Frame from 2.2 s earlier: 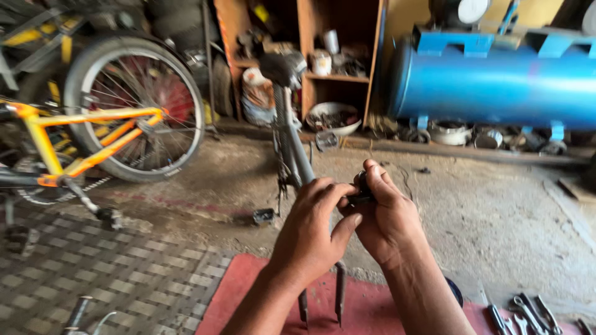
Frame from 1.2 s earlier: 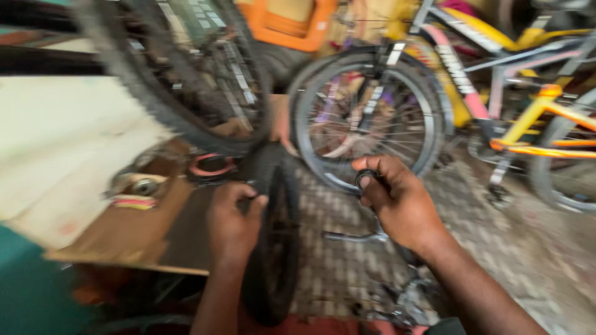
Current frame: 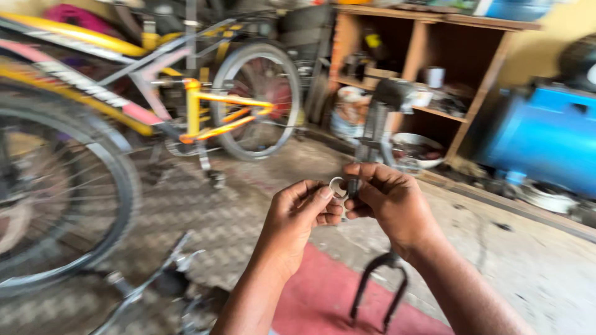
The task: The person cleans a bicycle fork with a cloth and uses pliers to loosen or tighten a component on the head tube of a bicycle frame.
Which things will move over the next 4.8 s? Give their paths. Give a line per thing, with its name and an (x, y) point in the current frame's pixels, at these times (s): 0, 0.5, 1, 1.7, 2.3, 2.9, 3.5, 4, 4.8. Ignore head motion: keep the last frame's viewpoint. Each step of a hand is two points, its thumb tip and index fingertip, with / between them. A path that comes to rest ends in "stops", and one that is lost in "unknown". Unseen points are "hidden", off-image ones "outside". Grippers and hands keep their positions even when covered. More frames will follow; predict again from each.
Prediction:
black headset lock nut: (353, 187) (433, 197) (437, 210) (430, 212) (429, 212) (417, 209) stops
thin silver washer ring: (339, 187) (411, 192) (416, 204) (411, 209) (411, 210) hidden hidden hidden hidden
left hand: (327, 189)/(334, 196) (404, 190)/(406, 192) (409, 202)/(409, 204) (403, 205)/(404, 203) (404, 208)/(404, 207) stops
right hand: (358, 184)/(347, 172) (443, 193)/(431, 187) (419, 217)/(420, 200) (413, 217)/(410, 203) (413, 220)/(410, 202) (419, 212)/(415, 199) (420, 214)/(415, 199) (414, 215)/(415, 200) (414, 215)/(411, 202)

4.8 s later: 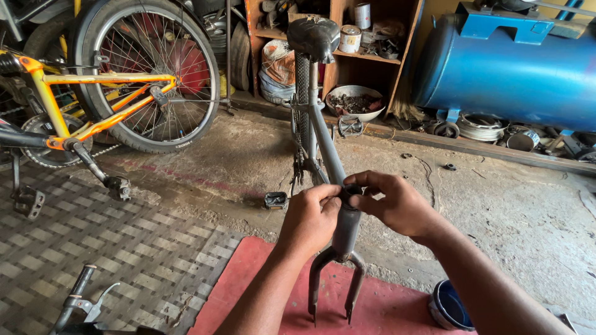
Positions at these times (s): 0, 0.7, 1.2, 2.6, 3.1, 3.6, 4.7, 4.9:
right hand: (351, 205)/(347, 184) (344, 206)/(357, 191) (347, 202)/(341, 189) (340, 204)/(350, 186) (347, 206)/(341, 188) (348, 201)/(345, 177) (342, 205)/(354, 193) (349, 200)/(340, 188)

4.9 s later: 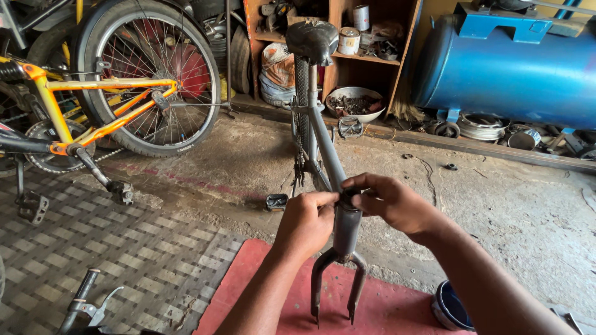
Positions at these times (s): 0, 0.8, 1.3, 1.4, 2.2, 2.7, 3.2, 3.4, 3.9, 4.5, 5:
grey bicycle frame with fork: (332, 165) (332, 165) (332, 165) (332, 165) (332, 165) (332, 165) (332, 165) (332, 165) (332, 165) (342, 149) (360, 156)
left hand: (334, 201)/(339, 191) (334, 202)/(341, 196) (335, 205)/(339, 199) (336, 204)/(340, 200) (334, 205)/(339, 202) (335, 205)/(339, 200) (333, 204)/(338, 201) (332, 206)/(336, 204) (337, 199)/(337, 186) (367, 205)/(359, 192) outside
right hand: (349, 201)/(341, 189) (345, 207)/(349, 190) (352, 205)/(342, 189) (343, 209)/(346, 194) (344, 210)/(352, 193) (347, 203)/(341, 191) (345, 206)/(351, 193) (344, 207)/(345, 194) (345, 198)/(349, 184) (440, 225)/(448, 190) unknown

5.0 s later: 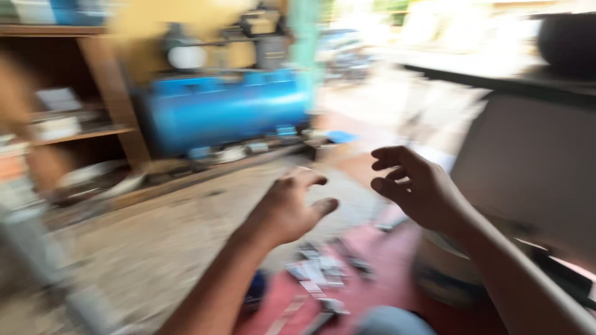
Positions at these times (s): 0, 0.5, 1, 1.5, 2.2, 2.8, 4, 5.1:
brown cleaning cloth: hidden outside hidden outside (155, 297) (128, 270) (41, 242) (107, 275)
grey bicycle frame with fork: (42, 256) (42, 256) (42, 256) (42, 256) (42, 256) (42, 256) (42, 256) (61, 244)
left hand: (336, 205)/(323, 183) outside outside outside (153, 260)/(157, 257) (78, 205)/(128, 214) (7, 265)/(33, 249) (139, 298)/(127, 291)
right hand: (375, 184)/(378, 155) outside unknown

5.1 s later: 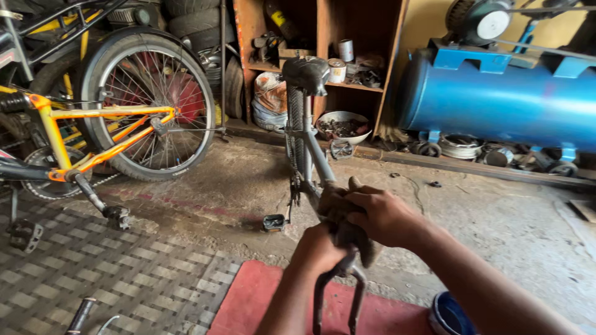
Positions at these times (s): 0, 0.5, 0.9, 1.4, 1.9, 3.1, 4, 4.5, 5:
brown cleaning cloth: (348, 216) (332, 219) (345, 244) (323, 208) (339, 258) (350, 235) (403, 244) (450, 201) (423, 230)
grey bicycle frame with fork: (322, 167) (320, 174) (324, 181) (339, 176) stops
left hand: (355, 250)/(344, 234) (347, 244)/(339, 233) (336, 221)/(329, 229) (309, 178)/(324, 180) (314, 186)/(332, 196) (326, 188)/(331, 188) (358, 195)/(394, 185) (312, 187)/(382, 175) (387, 224)/(399, 222)
right hand: (347, 216)/(342, 201) (348, 226)/(336, 207) (332, 201)/(335, 198) (336, 225)/(329, 207) (337, 242)/(319, 220) (365, 222)/(342, 189) (387, 184)/(381, 179) (493, 156)/(438, 154) (418, 167)/(403, 174)

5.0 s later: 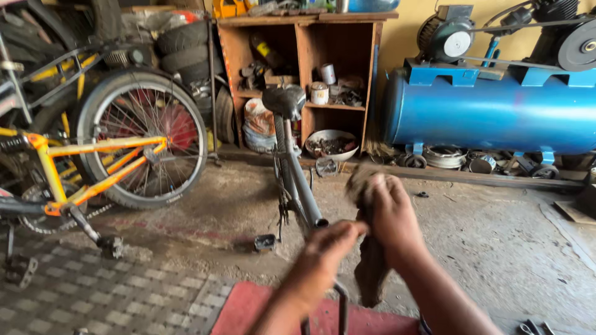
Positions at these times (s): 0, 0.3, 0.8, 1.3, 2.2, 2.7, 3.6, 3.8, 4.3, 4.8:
brown cleaning cloth: (370, 233) (354, 228) (316, 252) (313, 259) (311, 257) (305, 256) (369, 293) stops
grey bicycle frame with fork: (305, 194) (305, 194) (280, 199) (278, 204) (275, 202) (275, 201) (295, 196) (311, 194) (326, 201) (318, 204)
left hand: (349, 232)/(364, 229) (322, 258)/(311, 241) (330, 279)/(318, 277) (329, 282)/(320, 280) (326, 279)/(317, 271) (316, 280)/(316, 268) (339, 220)/(320, 212) (341, 228)/(320, 224) (341, 237)/(317, 215) (330, 255)/(315, 252)
right hand: (379, 176)/(368, 184) (360, 197)/(362, 184) (311, 232)/(310, 221) (312, 235)/(317, 225) (309, 234)/(305, 220) (304, 228)/(305, 218) (356, 251)/(355, 226) (342, 261)/(348, 238) (344, 243)/(344, 221) (320, 229)/(319, 221)

